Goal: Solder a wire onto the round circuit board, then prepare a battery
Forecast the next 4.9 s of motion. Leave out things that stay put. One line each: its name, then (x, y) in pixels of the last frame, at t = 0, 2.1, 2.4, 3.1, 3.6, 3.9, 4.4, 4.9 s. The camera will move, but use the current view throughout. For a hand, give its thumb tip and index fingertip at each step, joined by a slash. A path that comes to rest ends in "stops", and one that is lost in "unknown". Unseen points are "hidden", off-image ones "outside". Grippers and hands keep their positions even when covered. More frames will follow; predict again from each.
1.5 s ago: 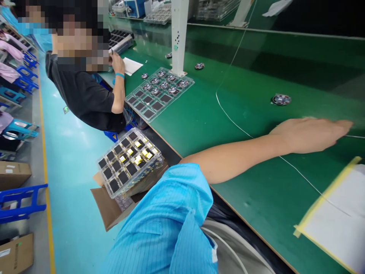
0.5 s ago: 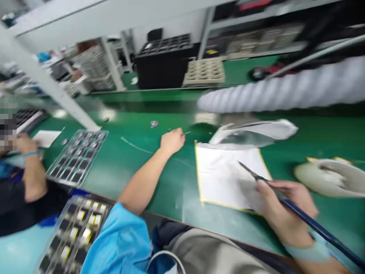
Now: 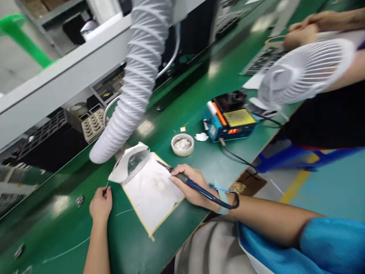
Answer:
blue soldering iron: (188, 182) (214, 169) (215, 170) (182, 185) (181, 184) (182, 189) (182, 191) (196, 181)
metal tweezers: (106, 189) hidden hidden (145, 211) (152, 211) (156, 214) (146, 209) (144, 190)
round circuit board: hidden hidden hidden (161, 193) (163, 194) (164, 196) (155, 196) (153, 181)
right hand: (174, 174)/(173, 175) (197, 161)/(200, 160) (195, 165)/(197, 163) (161, 193)/(160, 180) (161, 194)/(163, 179) (163, 197)/(164, 183) (165, 192)/(163, 186) (177, 177)/(177, 172)

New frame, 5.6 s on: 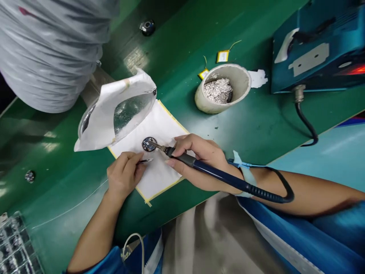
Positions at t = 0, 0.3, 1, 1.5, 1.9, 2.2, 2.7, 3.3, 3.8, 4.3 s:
metal tweezers: (143, 161) (147, 162) (146, 161) (137, 166) (122, 161) (116, 159) (119, 155) stops
thin solder wire: (74, 206) (74, 206) (74, 206) (71, 197) stops
left hand: (135, 160)/(140, 156) (140, 159)/(146, 152) (140, 158)/(147, 151) (135, 163)/(142, 156) (134, 155)/(131, 149) (138, 155)/(128, 155) (141, 151)/(132, 151) stops

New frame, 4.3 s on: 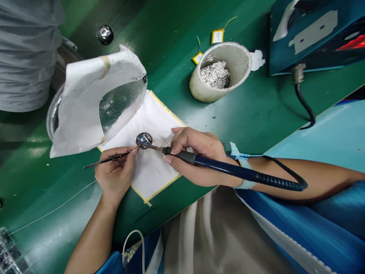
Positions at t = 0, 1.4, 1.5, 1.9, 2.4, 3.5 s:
blue soldering iron: (198, 160) (197, 160) (197, 161) (195, 162) (203, 157) (204, 156)
metal tweezers: (111, 158) (112, 163) stops
thin solder wire: (60, 206) (59, 206) (60, 206) (60, 206) (60, 206) (55, 213)
right hand: (166, 154)/(176, 156) (166, 155)/(176, 158) (165, 155)/(175, 159) (164, 156)/(175, 159) (167, 151)/(179, 153) (170, 148)/(182, 150)

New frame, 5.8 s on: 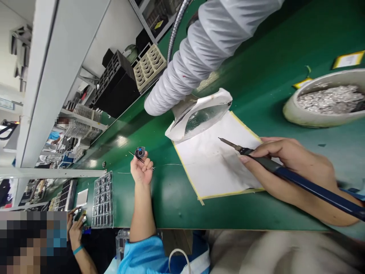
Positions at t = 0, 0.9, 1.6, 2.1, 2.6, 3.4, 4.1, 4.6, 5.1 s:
metal tweezers: (141, 160) (143, 160) (143, 160) (142, 161) (143, 158) (164, 144) (149, 147) (146, 144) hidden
round circuit board: (140, 153) (142, 153) (142, 153) (142, 153) (152, 153) (153, 148) (154, 145) (151, 143) hidden
left hand: (136, 153)/(143, 153) (137, 154)/(143, 153) (138, 155)/(143, 153) (138, 155)/(143, 153) (152, 157)/(145, 154) (177, 148)/(168, 140) (161, 147)/(149, 138) (153, 144)/(143, 136) (158, 116)/(154, 112)

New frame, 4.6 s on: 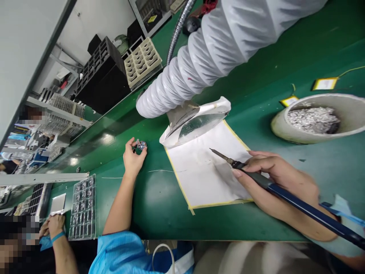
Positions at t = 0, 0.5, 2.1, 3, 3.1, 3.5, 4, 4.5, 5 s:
blue soldering iron: (271, 187) (269, 186) outside outside outside outside (271, 186) (266, 186) (266, 187)
metal tweezers: (135, 147) hidden (212, 146) (176, 164) (172, 168) (183, 171) (197, 170) stops
left hand: (143, 147)/(132, 139) (149, 117)/(144, 113) (215, 149)/(213, 150) (180, 167)/(180, 160) (174, 170)/(173, 162) (179, 168)/(180, 168) (192, 165)/(198, 160) stops
right hand: (234, 167)/(244, 170) (235, 165)/(243, 169) (300, 183)/(315, 189) (324, 179)/(357, 180) (335, 177)/outside (286, 168)/(308, 170) (231, 171)/(244, 174) (230, 172)/(241, 175) (229, 173)/(241, 176)

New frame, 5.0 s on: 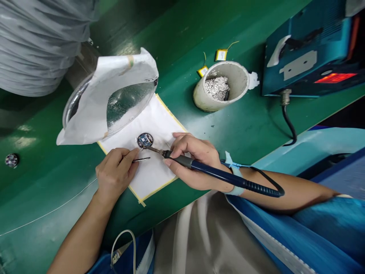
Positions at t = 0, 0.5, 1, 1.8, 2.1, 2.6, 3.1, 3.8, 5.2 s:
blue soldering iron: (194, 164) (197, 164) (190, 161) (180, 162) (171, 168) (194, 162) (194, 161) (194, 165) (183, 162)
metal tweezers: (140, 159) (137, 167) (96, 157) (111, 147) (111, 146) (109, 153) (110, 153) (110, 152) (112, 155)
thin solder wire: (54, 209) (52, 206) (44, 204) (50, 199) (47, 202) (50, 201) (53, 197) stops
left hand: (133, 155)/(138, 150) (132, 164)/(140, 158) (125, 152)/(114, 145) (137, 145)/(123, 146) (137, 145)/(124, 145) (135, 148)/(123, 148) (135, 147)/(124, 148) (135, 147)/(126, 147) (138, 149)/(127, 150)
right hand: (165, 158)/(175, 159) (167, 157)/(177, 159) (161, 154)/(169, 155) (155, 159)/(157, 156) (149, 167)/(148, 162) (162, 157)/(173, 153) (164, 154)/(173, 155) (166, 157)/(176, 161) (156, 159)/(162, 153)

